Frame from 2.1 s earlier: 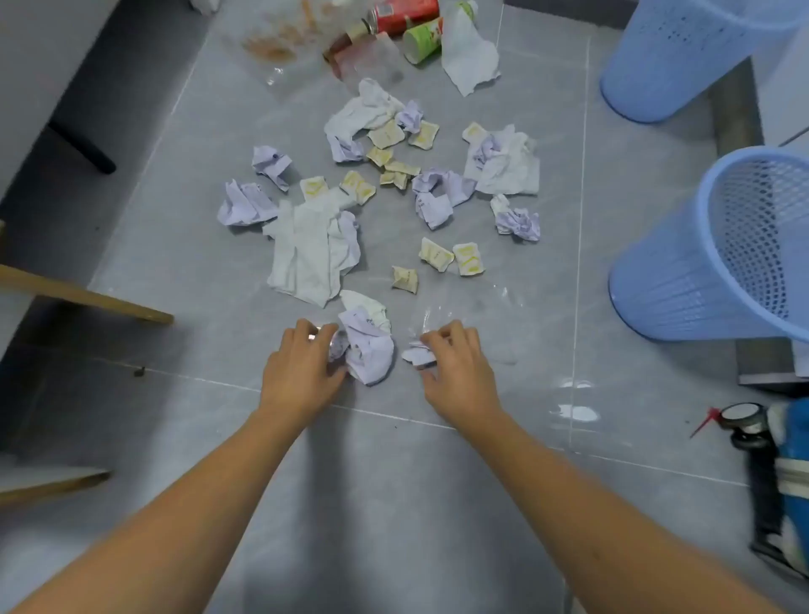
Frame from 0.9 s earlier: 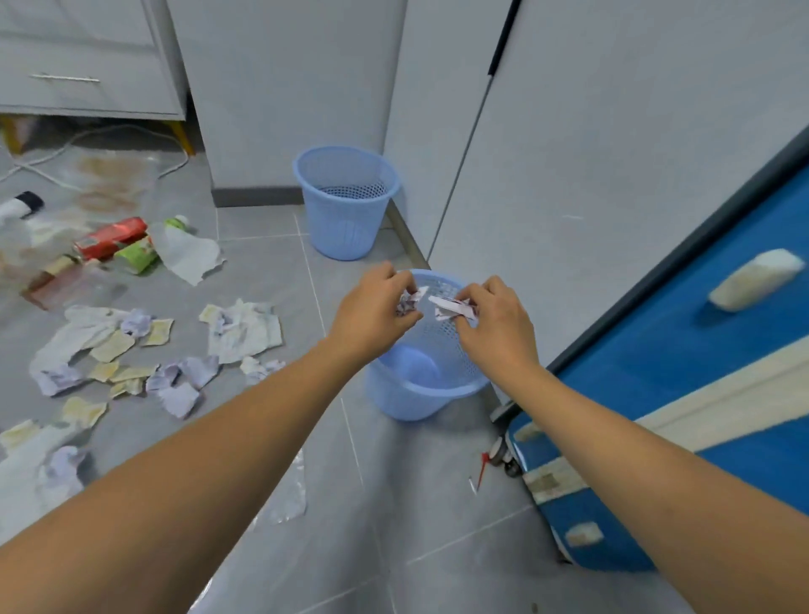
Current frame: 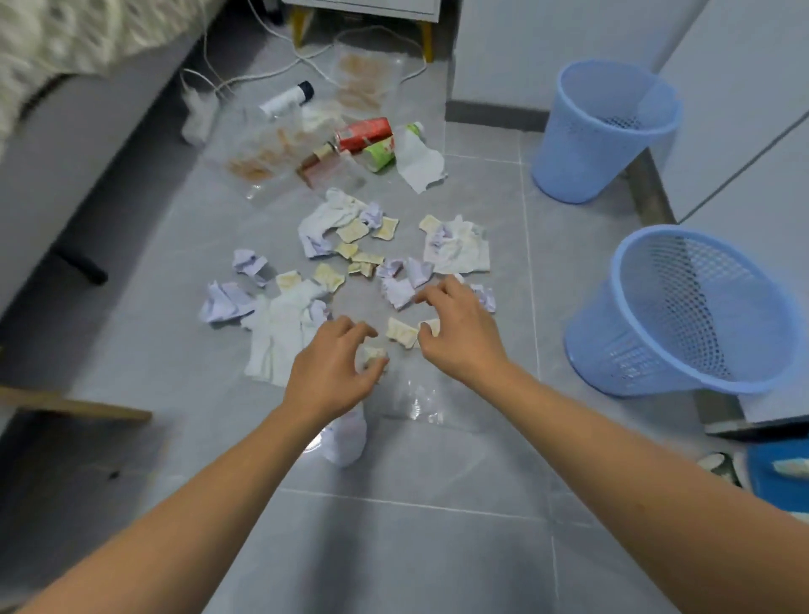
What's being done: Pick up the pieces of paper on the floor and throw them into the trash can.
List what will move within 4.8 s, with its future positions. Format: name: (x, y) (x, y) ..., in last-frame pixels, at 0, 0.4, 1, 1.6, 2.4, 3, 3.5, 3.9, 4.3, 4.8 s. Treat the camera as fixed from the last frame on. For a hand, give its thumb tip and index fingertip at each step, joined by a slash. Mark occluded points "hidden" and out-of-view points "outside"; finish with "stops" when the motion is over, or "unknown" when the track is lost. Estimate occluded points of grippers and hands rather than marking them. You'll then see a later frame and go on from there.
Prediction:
large crumpled lilac paper: (344, 437) (344, 437) (325, 425) (521, 279) hidden hidden hidden hidden hidden hidden
yellow paper sachet: (372, 356) (368, 360) (363, 367) (579, 252) hidden hidden hidden hidden hidden hidden
small white tissue: (331, 394) (331, 394) (331, 394) hidden hidden (376, 360) (413, 336) (651, 249) hidden hidden
clear plastic wrapper: (427, 400) (427, 400) (427, 400) (427, 400) (427, 400) (427, 400) (458, 358) (716, 247) (724, 321) (663, 324)
left hand: (386, 356)/(374, 335) (370, 451)/(352, 407) (332, 443)/(328, 423) (511, 298)/(517, 266) (538, 286)/(533, 269) (389, 391)/(390, 369) (405, 358)/(410, 350) (622, 266)/(631, 256) (689, 292)/(695, 271) (430, 236)/(436, 229)
right hand: (425, 325)/(419, 301) (372, 381)/(359, 356) (376, 367)/(367, 367) (586, 255)/(579, 246) (615, 295)/(607, 278) (429, 412)/(444, 369) (481, 379)/(469, 364) (716, 286)/(720, 270) (709, 304)/(718, 290) (494, 241)/(488, 231)

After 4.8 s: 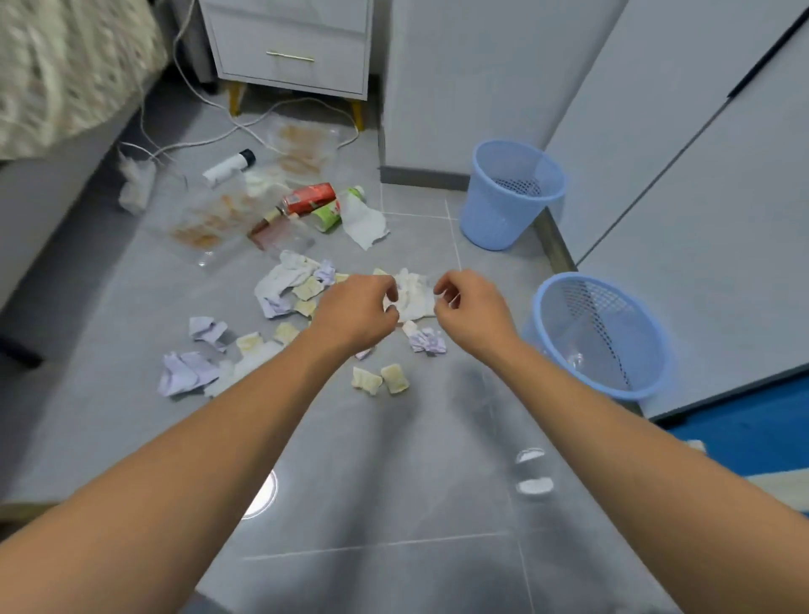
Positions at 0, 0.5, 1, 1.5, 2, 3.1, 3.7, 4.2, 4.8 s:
yellow paper sachet: (394, 377) (393, 382) (426, 370) (601, 315) hidden hidden hidden hidden hidden
large white tissue: (248, 408) (248, 408) (248, 408) (248, 408) (248, 408) (273, 422) (282, 436) (324, 388) (609, 310)
printed lilac paper: (286, 386) (286, 386) (286, 386) (286, 386) (286, 386) (320, 386) (307, 407) (349, 351) (624, 326)
left hand: (392, 306)/(395, 298) (376, 391)/(377, 369) (384, 379)/(382, 375) (584, 332)/(576, 311) (361, 350)/(357, 349) (243, 448)/(233, 451) (291, 461)/(284, 429) (314, 403)/(323, 392) (606, 334)/(601, 322)
right hand: (444, 305)/(438, 297) (396, 398)/(392, 372) (426, 374)/(426, 365) (594, 319)/(600, 306) (378, 334)/(374, 329) (345, 388)/(324, 365) (312, 418)/(310, 399) (372, 364)/(369, 354) (621, 333)/(632, 328)

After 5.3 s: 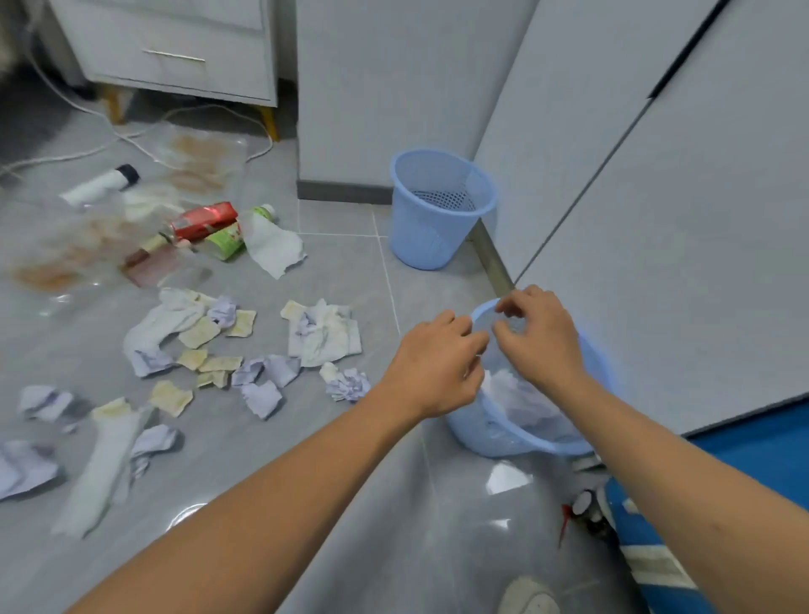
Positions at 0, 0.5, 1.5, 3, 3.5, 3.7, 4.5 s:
long white tissue: (104, 468) (118, 429) hidden hidden hidden hidden hidden
folded lilac paper: (262, 399) (262, 399) (262, 399) (266, 388) (284, 414) (357, 380) hidden
crumpled lilac and white paper: (346, 384) (346, 384) hidden (338, 385) (348, 387) (404, 340) hidden
left hand: (474, 363)/(469, 355) (120, 460)/(117, 444) (169, 419)/(167, 430) (277, 415)/(282, 385) (284, 417)/(296, 406) (357, 385)/(370, 370) (392, 366)/(393, 351)
right hand: (501, 322)/(498, 316) (180, 440)/(174, 419) (242, 397)/(247, 381) (338, 402)/(332, 372) (355, 405)/(349, 389) (412, 361)/(407, 345) (431, 332)/(430, 316)

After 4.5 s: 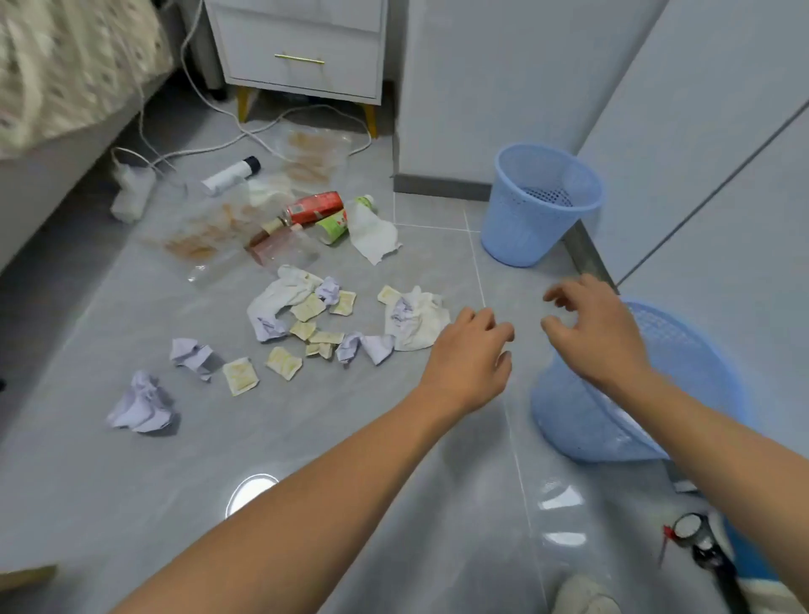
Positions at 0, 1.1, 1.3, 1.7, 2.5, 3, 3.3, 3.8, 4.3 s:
large crumpled lilac paper: (142, 405) (141, 425) (150, 415) (335, 333) hidden hidden hidden hidden hidden
yellow paper sachet: (284, 362) (243, 391) (269, 389) (423, 311) hidden hidden hidden hidden hidden
yellow paper sachet: (240, 375) (237, 392) (262, 390) (422, 310) hidden hidden hidden hidden hidden
lilac scrap with yellow sachets: (335, 346) (335, 346) (335, 346) (335, 346) (335, 346) (350, 348) (345, 360) (453, 356) hidden
folded lilac paper: (377, 347) (377, 347) (377, 347) (377, 347) (377, 347) (374, 345) (384, 381) (513, 345) (668, 388)
left hand: (507, 350)/(507, 336) (161, 437)/(147, 425) (171, 427)/(157, 412) (355, 350)/(345, 323) (528, 362)/(515, 360) (349, 356)/(352, 332) (351, 377)/(355, 366) (439, 381)/(448, 374) (668, 375)/(678, 348)
right hand: (549, 320)/(548, 304) (241, 392)/(236, 387) (264, 390)/(261, 390) (426, 321)/(418, 315) (579, 316)/(567, 310) (372, 356)/(366, 326) (384, 385)/(378, 372) (520, 360)/(509, 341) (688, 365)/(678, 338)

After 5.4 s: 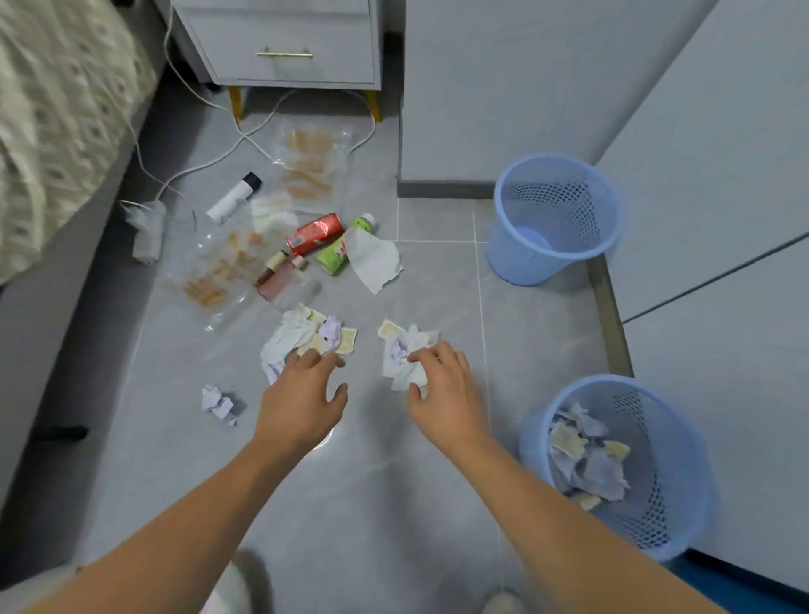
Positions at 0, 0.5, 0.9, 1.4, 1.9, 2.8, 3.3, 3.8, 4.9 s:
crumpled white tissue: (287, 337) (287, 337) (284, 354) (314, 350) (540, 392) hidden hidden hidden hidden
white tissue with lilac paper: (407, 356) (407, 356) (395, 360) (408, 367) (587, 417) (593, 440) hidden hidden hidden
yellow paper sachet: (389, 330) (389, 330) (389, 330) (389, 330) (389, 330) (389, 330) (367, 337) (362, 360) (575, 420)
yellow paper sachet: (345, 339) (345, 339) (345, 339) (345, 339) (345, 339) (345, 339) (345, 339) (361, 359) (578, 418)
yellow sachets and lilac scrap: (308, 334) (308, 334) (308, 334) (308, 334) (308, 334) (308, 334) (308, 334) (276, 369) (479, 397)
left hand: (343, 383)/(341, 363) (331, 342)/(331, 317) (321, 353)/(326, 340) (328, 351)/(334, 350) (526, 402)/(540, 398) (368, 367)/(368, 358) (317, 384)/(323, 333) (278, 393)/(286, 366) (483, 384)/(486, 381)
right hand: (415, 385)/(411, 355) (409, 365)/(408, 336) (411, 367)/(403, 347) (420, 372)/(415, 361) (600, 426)/(605, 410) (415, 385)/(412, 365) (342, 363)/(349, 323) (362, 365)/(358, 353) (580, 427)/(583, 405)

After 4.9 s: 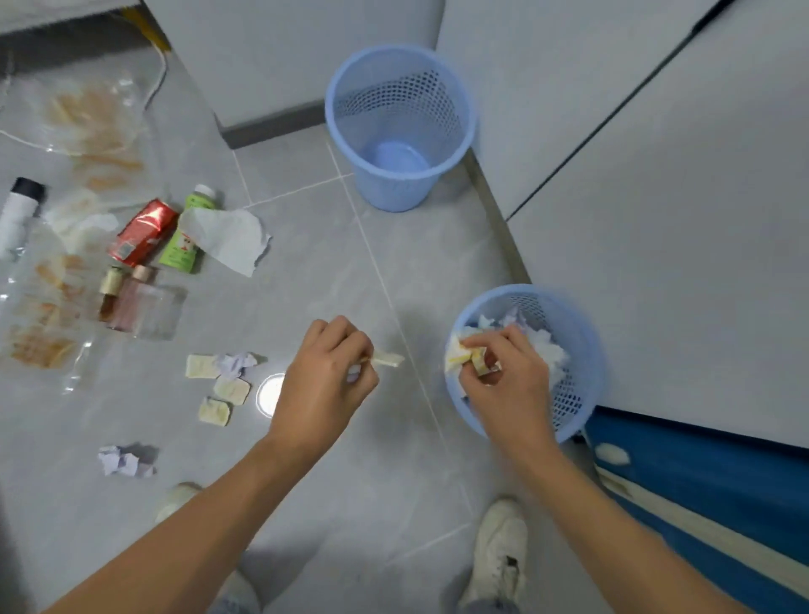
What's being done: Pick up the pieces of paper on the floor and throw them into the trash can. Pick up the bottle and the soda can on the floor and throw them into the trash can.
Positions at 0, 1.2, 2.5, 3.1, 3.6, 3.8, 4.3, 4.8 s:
twisted lilac paper: (124, 462) (124, 462) (253, 379) (503, 343) hidden hidden hidden hidden
lilac paper ball with yellow sachets: (225, 380) (225, 380) (290, 356) (561, 360) (492, 355) (492, 355) (492, 355) hidden
left hand: (363, 364)/(363, 363) (164, 451)/(153, 428) (240, 401)/(241, 396) (515, 384)/(519, 371) (427, 377)/(431, 352) (284, 374)/(291, 355) outside (80, 335)/(92, 329)
right hand: (469, 367)/(464, 347) (240, 402)/(222, 373) (293, 370)/(284, 360) (561, 381)/(565, 358) (483, 380)/(481, 339) (371, 360)/(359, 325) (67, 332)/(61, 317) (112, 299)/(147, 277)

